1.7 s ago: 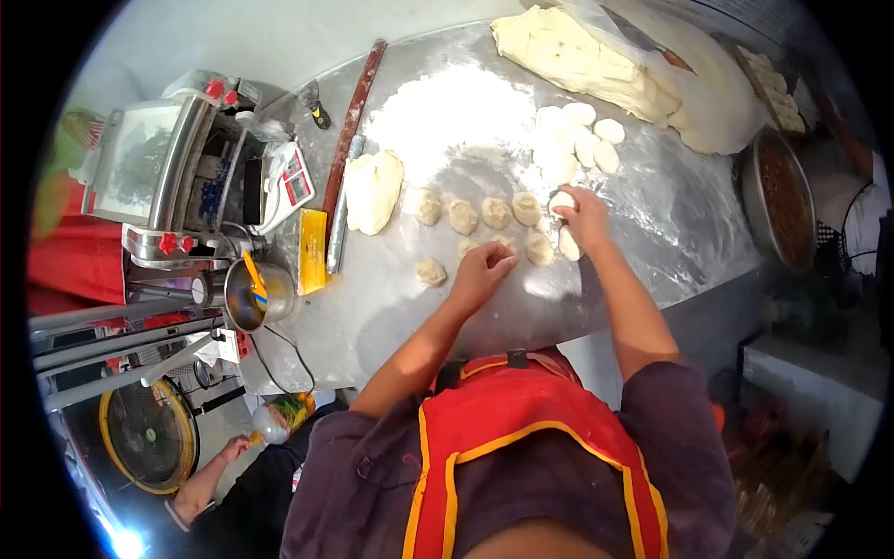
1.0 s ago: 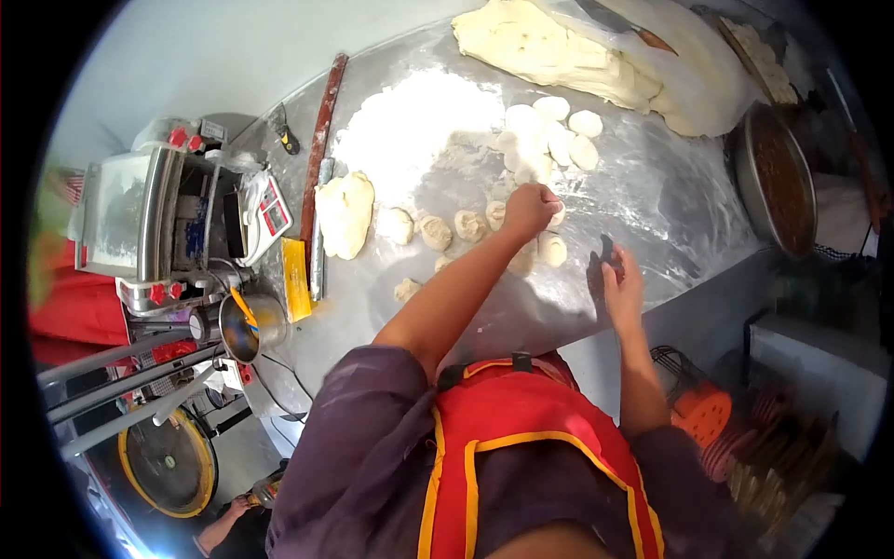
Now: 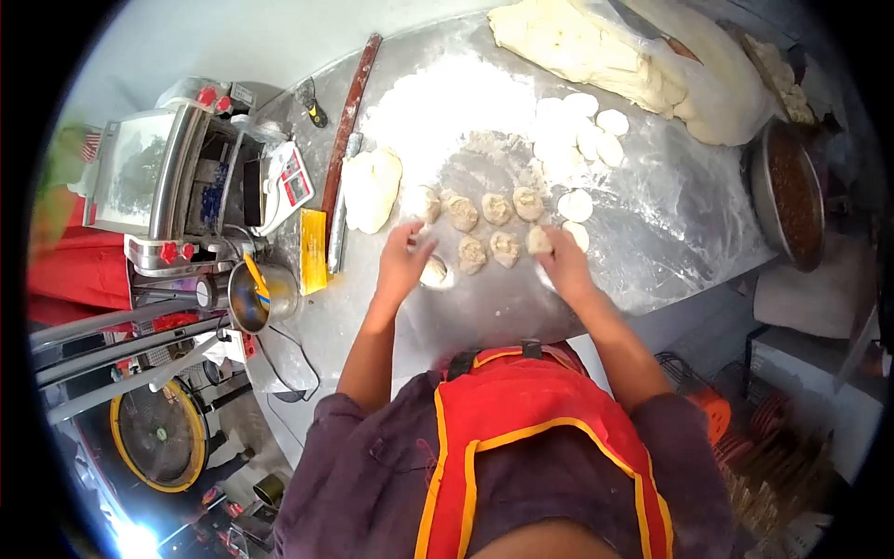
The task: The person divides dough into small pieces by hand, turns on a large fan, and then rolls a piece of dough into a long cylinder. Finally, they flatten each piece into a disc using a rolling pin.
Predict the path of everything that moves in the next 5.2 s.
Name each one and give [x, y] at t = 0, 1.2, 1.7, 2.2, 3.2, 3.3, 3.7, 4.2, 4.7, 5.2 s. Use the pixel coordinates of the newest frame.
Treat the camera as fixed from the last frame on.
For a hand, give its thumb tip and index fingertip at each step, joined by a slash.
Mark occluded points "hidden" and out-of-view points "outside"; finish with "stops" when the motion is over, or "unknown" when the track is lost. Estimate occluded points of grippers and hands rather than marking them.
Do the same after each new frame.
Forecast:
small dough piece: [461, 212] [461, 212] [445, 200] [450, 204] [461, 212] stops
small dough piece: [433, 271] [415, 257] [421, 245] stops
left hand: [436, 246]/[422, 224] [427, 277]/[400, 244] [433, 255]/[412, 235] [427, 211]/[421, 188] [386, 244]/[375, 227] [383, 245]/[371, 228] stops
right hand: [541, 253]/[545, 229] [516, 233]/[514, 211] [430, 212]/[432, 190] [417, 201]/[418, 200] [582, 204]/[593, 206] [584, 204]/[594, 205] [472, 123]/[487, 95] [458, 173]/[447, 166] [563, 204]/[555, 190] [462, 143]/[470, 119]

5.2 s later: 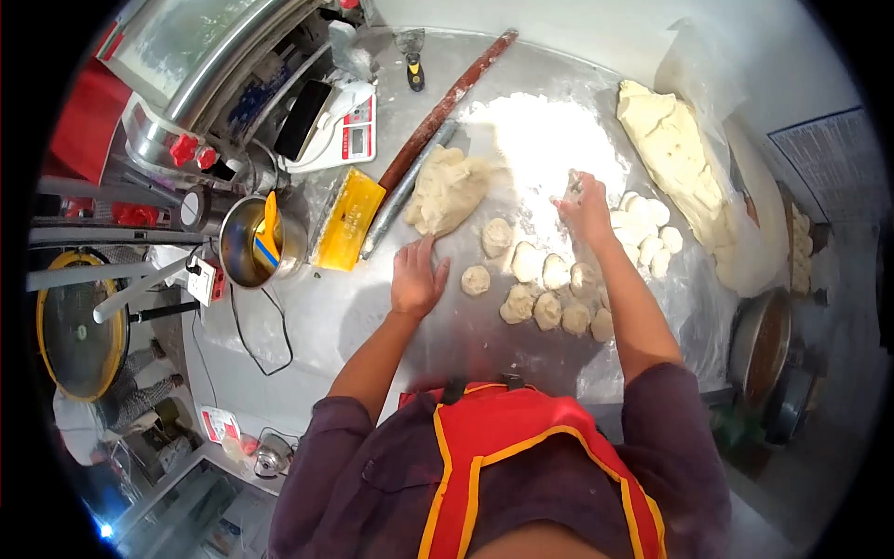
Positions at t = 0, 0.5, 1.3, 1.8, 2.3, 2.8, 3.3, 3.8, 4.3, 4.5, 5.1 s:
small dough piece: [614, 294] [614, 294] [614, 294] [614, 294] [614, 294] [614, 294] [614, 294] [614, 294] [614, 294] [613, 293] [604, 321]
small dough piece: [576, 317] [576, 317] [576, 317] [576, 317] [576, 317] [576, 317] [576, 317] [576, 317] [576, 317] [576, 317] [579, 276]
left hand: [447, 261]/[431, 235] [444, 263]/[430, 238] [491, 280]/[482, 247] [519, 260]/[518, 222] [552, 296]/[547, 257] [535, 285]/[540, 252] [532, 261]/[536, 242] [502, 256]/[495, 224] [615, 242]/[598, 216] [591, 295]/[584, 271] [583, 285]/[578, 263]
right hand: [561, 200]/[577, 180] [519, 237]/[518, 224] [606, 332]/[602, 317] [595, 300]/[621, 281] [559, 293]/[589, 266] [530, 280]/[552, 253] [553, 277]/[557, 255] [550, 287]/[575, 263] [646, 249]/[644, 248] [620, 292]/[635, 285] [598, 341]/[614, 319]

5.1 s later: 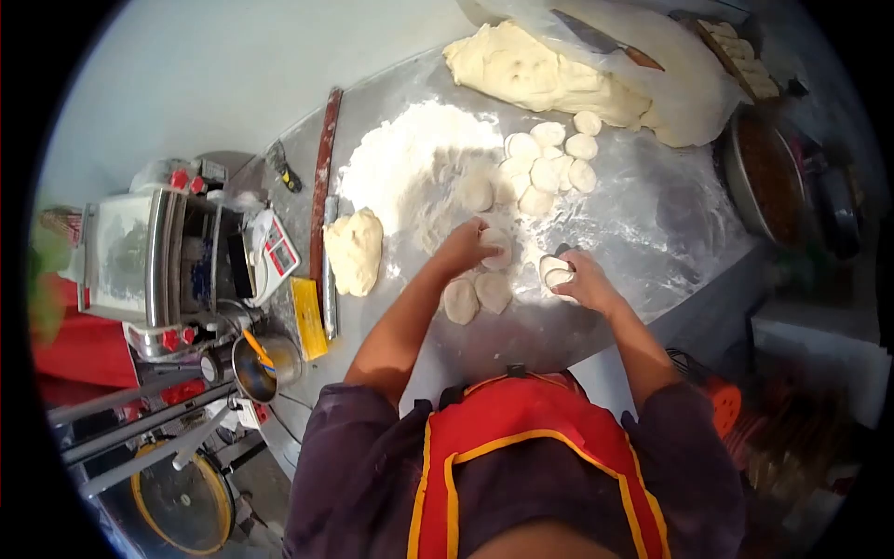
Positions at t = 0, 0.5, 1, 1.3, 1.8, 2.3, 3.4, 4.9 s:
metal rolling pin: [330, 268] [330, 268] [330, 268] [330, 268] [330, 268] [330, 268] [332, 256] [531, 349]
small dough piece: [555, 268] [490, 291] [507, 292] [555, 208] [555, 138] [557, 139] hidden hidden
small dough piece: [416, 299] [417, 300] [458, 303] [464, 315] [502, 146] [503, 160] hidden hidden
small dough piece: [461, 300] [423, 306] [460, 311] hidden hidden hidden hidden hidden
small dough piece: [560, 281] [496, 303] [510, 302] hidden hidden hidden hidden hidden
left hand: [500, 254]/[490, 235] [413, 303]/[397, 278] [462, 323]/[448, 289] [468, 332]/[449, 305] [501, 141]/[496, 130] [510, 191]/[489, 151] [336, 317]/[324, 309] [496, 310]/[487, 269]
right hand: [558, 290]/[562, 260] [488, 315]/[492, 271] [507, 297]/[515, 269] [548, 203]/[558, 186] [557, 148]/[572, 146] [530, 216]/[558, 165] [539, 275]/[547, 234] [535, 361]/[528, 341]

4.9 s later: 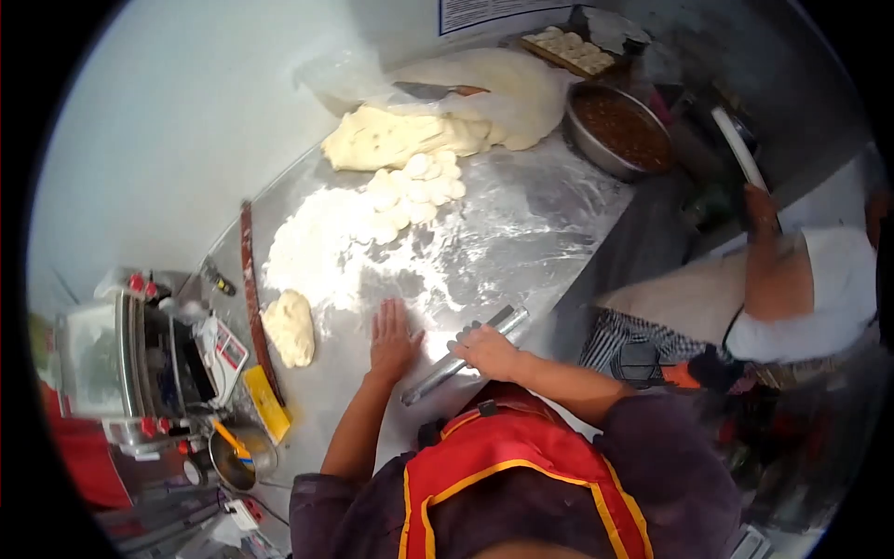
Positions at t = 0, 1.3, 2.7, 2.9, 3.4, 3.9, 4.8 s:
metal rolling pin: [464, 356] [462, 339] hidden [435, 298] [420, 298] [420, 298] hidden
left hand: [419, 333]/[397, 300] [399, 243]/[388, 241] [445, 264]/[419, 244] [423, 286]/[395, 266] [421, 246]/[412, 238] [316, 390]/[300, 361] outside
right hand: [470, 362]/[455, 347] [470, 334]/[462, 333] [444, 320]/[432, 306] [437, 305]/[430, 287] [427, 170]/[406, 196] [409, 289]/[408, 265] outside

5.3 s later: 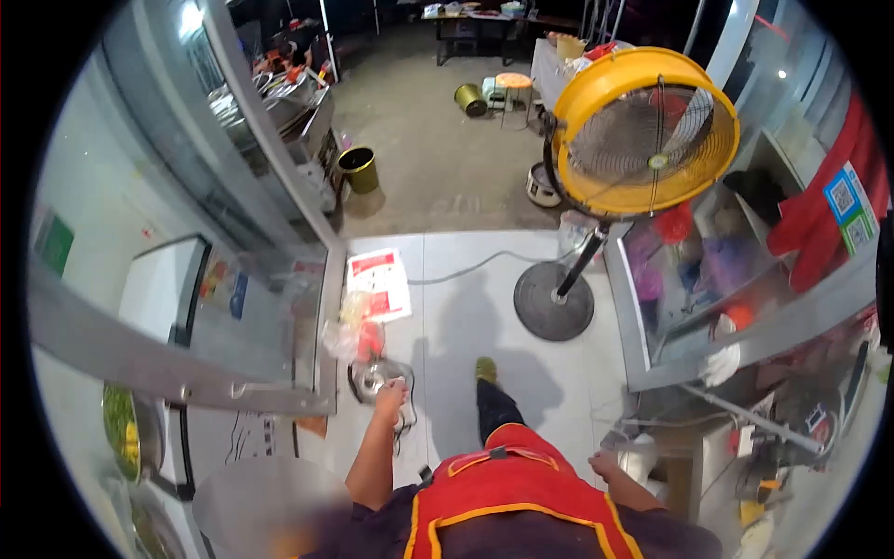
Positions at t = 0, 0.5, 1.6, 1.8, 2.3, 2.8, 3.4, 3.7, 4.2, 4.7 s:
large yellow pedestal fan: [643, 136] [643, 136] [643, 136] [650, 134] [654, 138] [655, 138] [655, 141] [656, 145] [659, 154] [661, 158]
left hand: [401, 379]/[404, 386] [401, 225]/[404, 231] [603, 142]/[609, 149] [613, 142]/[620, 149] [618, 140]/[627, 148] [617, 136]/[625, 144] [616, 133]/[624, 142] [616, 134]/[624, 142] [611, 139]/[617, 149] [598, 142]/[602, 151]
right hand: [586, 461]/[591, 460] [567, 280]/[570, 286] [507, 272]/[503, 277] [497, 258]/[492, 263] [479, 228]/[472, 231] [484, 222]/[480, 233] [461, 222]/[456, 232] [462, 214]/[456, 225] [468, 201]/[462, 211] [449, 243]/[446, 250]

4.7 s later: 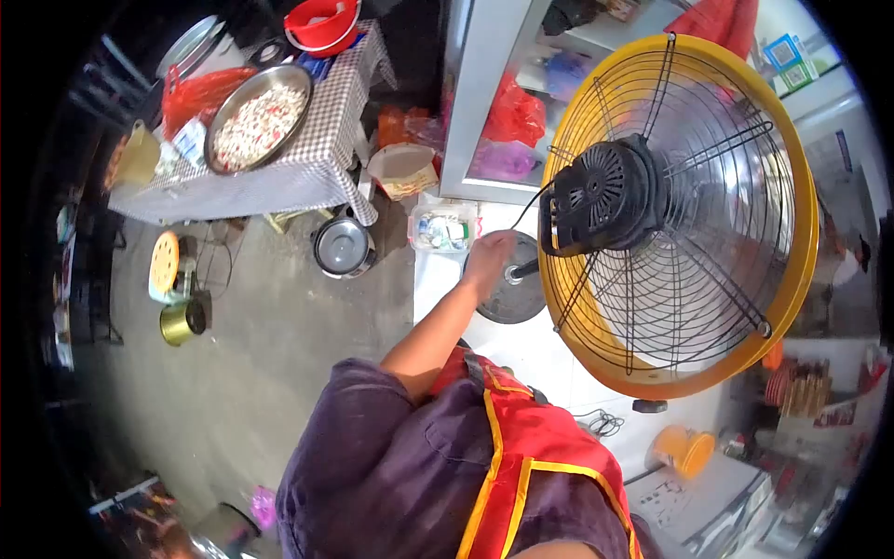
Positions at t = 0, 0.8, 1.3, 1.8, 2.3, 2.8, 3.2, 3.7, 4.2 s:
left hand: [512, 243]/[518, 237] [554, 231]/[566, 229] [556, 233]/[567, 226] [475, 250]/[477, 250] [472, 295]/[469, 297] [462, 388]/[460, 381] [533, 375]/[529, 367] [698, 311]/[693, 310] [743, 295]/[739, 294]
right hand: [571, 440]/[574, 440] [582, 430]/[584, 432] [572, 429]/[574, 430] [562, 445]/[560, 446] [568, 457]/[564, 459] [612, 458]/[607, 457] [663, 418]/[659, 416] [674, 445]/[669, 449] [731, 384]/[728, 386]

